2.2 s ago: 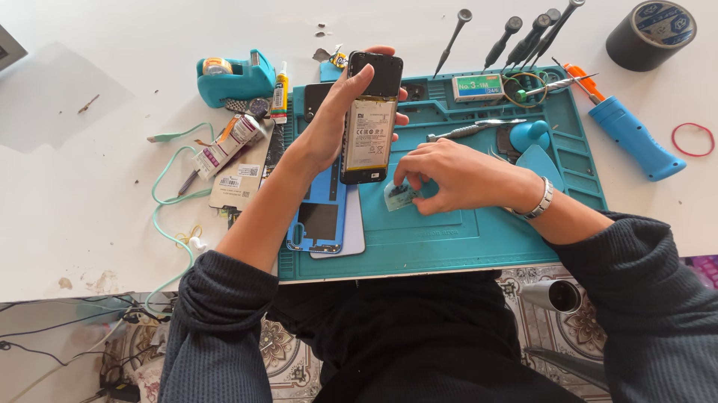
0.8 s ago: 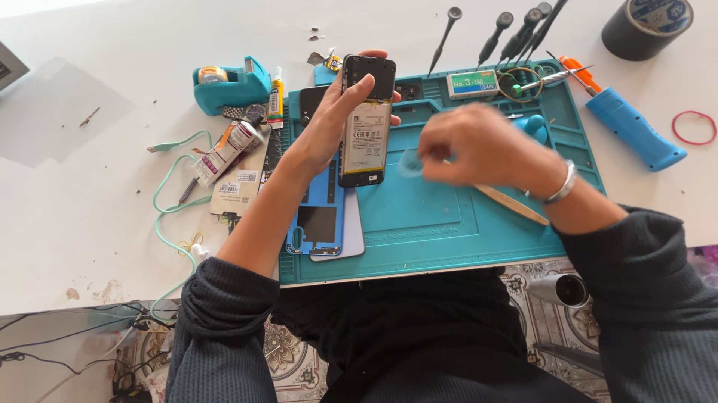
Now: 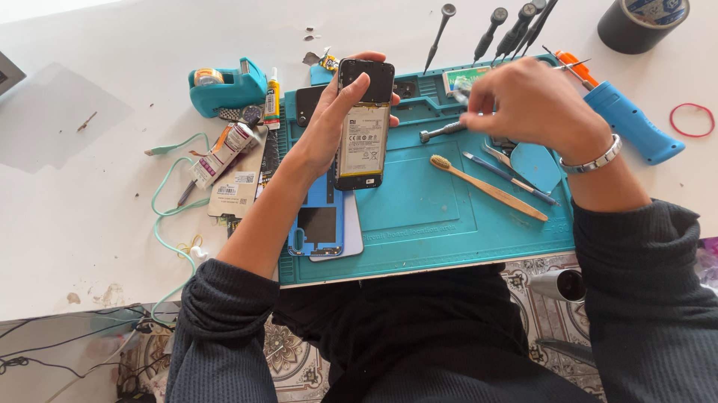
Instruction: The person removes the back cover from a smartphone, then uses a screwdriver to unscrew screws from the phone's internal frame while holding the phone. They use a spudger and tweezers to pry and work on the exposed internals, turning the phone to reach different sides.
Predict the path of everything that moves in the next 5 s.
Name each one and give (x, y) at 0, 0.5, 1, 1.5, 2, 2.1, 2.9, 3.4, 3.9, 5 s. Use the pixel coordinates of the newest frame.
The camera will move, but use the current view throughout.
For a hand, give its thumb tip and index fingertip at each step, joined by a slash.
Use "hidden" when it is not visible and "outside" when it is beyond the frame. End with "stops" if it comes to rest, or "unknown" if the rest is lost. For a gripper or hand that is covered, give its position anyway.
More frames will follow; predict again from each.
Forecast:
opened smartphone with exposed battery: (363, 124) (367, 128) (369, 127) (372, 132) (375, 135) (374, 133) (387, 126) (406, 116) (400, 121) (380, 125)
blue metal-tipped spudger: (508, 177) (508, 177) (459, 103) (461, 102) (406, 113) (405, 109) (422, 89) (449, 82) (453, 79) (486, 94)
left hand: (362, 76)/(382, 57) (327, 53)/(384, 63) (329, 57)/(395, 57) (339, 61)/(397, 64) (355, 97)/(394, 73) (352, 97)/(392, 67) (367, 110)/(404, 63) (396, 116)/(414, 49) (384, 113)/(414, 68) (383, 96)/(393, 59)
right hand: (471, 121)/(481, 110) (480, 159)/(484, 153) (462, 83)/(465, 80) (441, 108)/(429, 105) (421, 121)/(424, 110) (420, 118)/(423, 107) (432, 106)/(429, 88) (448, 106)/(446, 83) (451, 103)/(448, 82) (483, 101)/(482, 90)

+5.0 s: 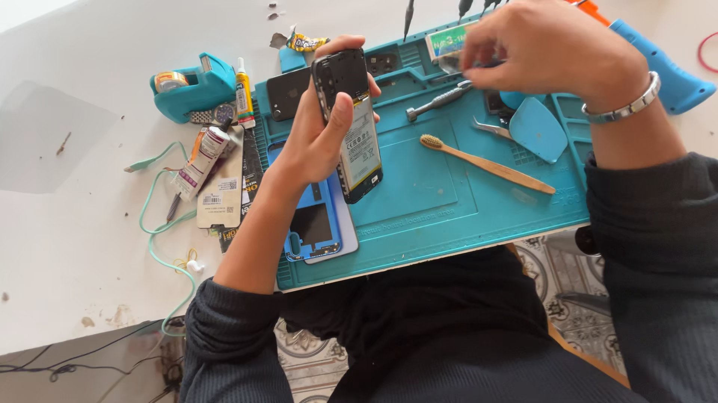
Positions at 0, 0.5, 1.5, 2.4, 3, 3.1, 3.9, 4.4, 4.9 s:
opened smartphone with exposed battery: (351, 127) (333, 133) (322, 136) (334, 141) (328, 145) (328, 149) (315, 156) stops
gray precision screwdriver: (448, 97) (437, 102) (409, 61) (426, 57) (418, 60) (420, 61) (397, 74) (411, 79) (415, 78)
left hand: (346, 96)/(356, 45) (320, 93)/(342, 43) (253, 74)/(339, 55) (349, 141)/(333, 50) (340, 156)/(319, 57) (338, 158)/(317, 61) (279, 128)/(331, 73) (278, 119)/(335, 67) (278, 134)/(337, 83)
right hand: (472, 75)/(469, 61) (434, 127)/(423, 102) (409, 68)/(412, 59) (417, 61)/(423, 57) (410, 92)/(412, 41) (407, 89)/(409, 42) (386, 106)/(394, 58) (410, 89)/(420, 69) (413, 89)/(425, 68)

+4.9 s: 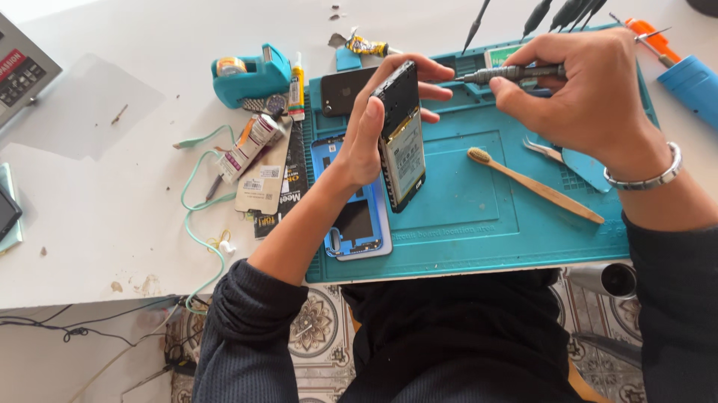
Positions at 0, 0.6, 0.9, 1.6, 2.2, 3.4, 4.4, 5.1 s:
gray precision screwdriver: (505, 74) (512, 75) (527, 61) (500, 73) (485, 83) (485, 82) (498, 82) (516, 67)
left hand: (373, 109)/(427, 70) (374, 105)/(428, 74) (379, 104)/(431, 70) (363, 81)/(440, 51) (361, 80)/(442, 55) (362, 79)/(431, 66) (353, 69)/(424, 65) (348, 65)/(427, 66)
right hand: (503, 84)/(516, 65) (506, 86)/(521, 66) (522, 69)/(539, 55) (497, 82)/(511, 65) (482, 96)/(493, 80) (488, 101)/(504, 49) (490, 89)/(503, 75) (513, 70)/(525, 58)

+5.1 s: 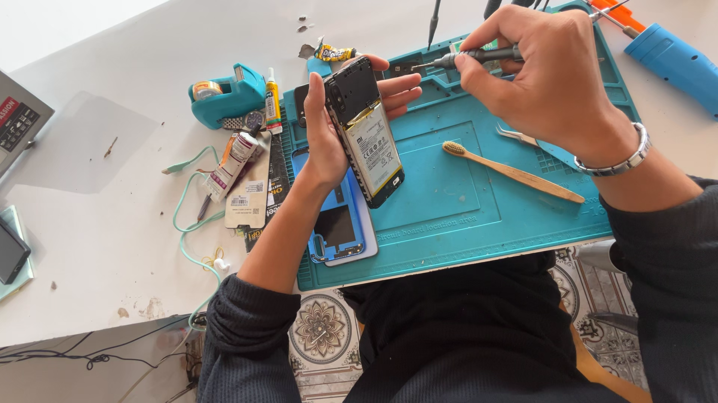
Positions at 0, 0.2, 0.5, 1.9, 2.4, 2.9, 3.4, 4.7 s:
gray precision screwdriver: (468, 57) (467, 58) (469, 53) (442, 101) (438, 88) (438, 87) (458, 83) (461, 77)
left hand: (307, 75)/(387, 67) (310, 77)/(389, 70) (311, 76)/(392, 65) (311, 74)/(375, 37) (318, 73)/(369, 35) (318, 74)/(372, 39) (312, 77)/(381, 67) (315, 77)/(399, 71)
right hand: (464, 60)/(476, 48) (459, 59)/(472, 46) (458, 53)/(472, 42) (424, 119)/(447, 96) (444, 105)/(441, 42) (444, 103)/(439, 56) (450, 96)/(460, 73) (447, 88)/(464, 63)

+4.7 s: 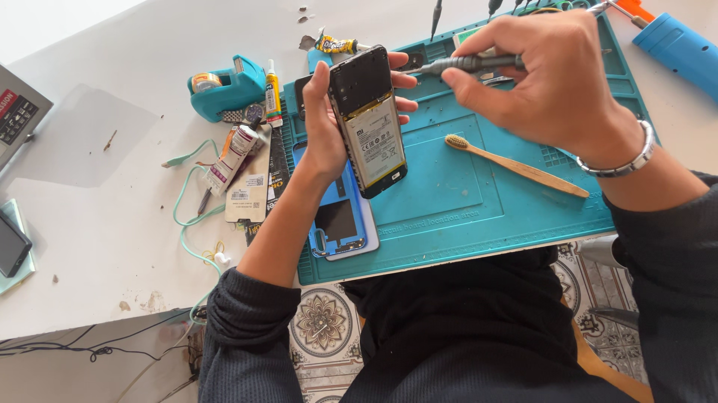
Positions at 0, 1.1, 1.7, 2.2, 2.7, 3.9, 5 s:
gray precision screwdriver: (463, 64) (441, 91) (434, 98) (433, 92) (446, 87) (430, 94) (447, 78)
right hand: (449, 75)/(466, 49) (426, 106)/(440, 81) (442, 111)/(437, 91) (432, 103)/(433, 58) (434, 94)/(438, 82) (439, 94)/(433, 81) (440, 91)/(450, 66)

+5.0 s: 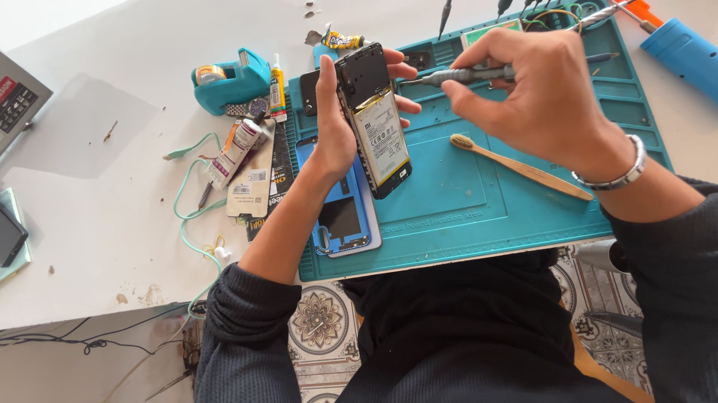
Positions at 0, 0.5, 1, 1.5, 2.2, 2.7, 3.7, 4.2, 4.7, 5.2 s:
gray precision screwdriver: (458, 76) (443, 87) (443, 87) (444, 86) (443, 88) (443, 89) (444, 90) (443, 89) (468, 76) (469, 77)
right hand: (451, 89)/(461, 64) (431, 104)/(443, 78) (433, 104)/(445, 77) (431, 100)/(442, 73) (436, 99)/(449, 83) (435, 103)/(443, 79) (435, 118)/(441, 70) (436, 106)/(440, 75) (456, 85)/(470, 67) (454, 86)/(469, 68)

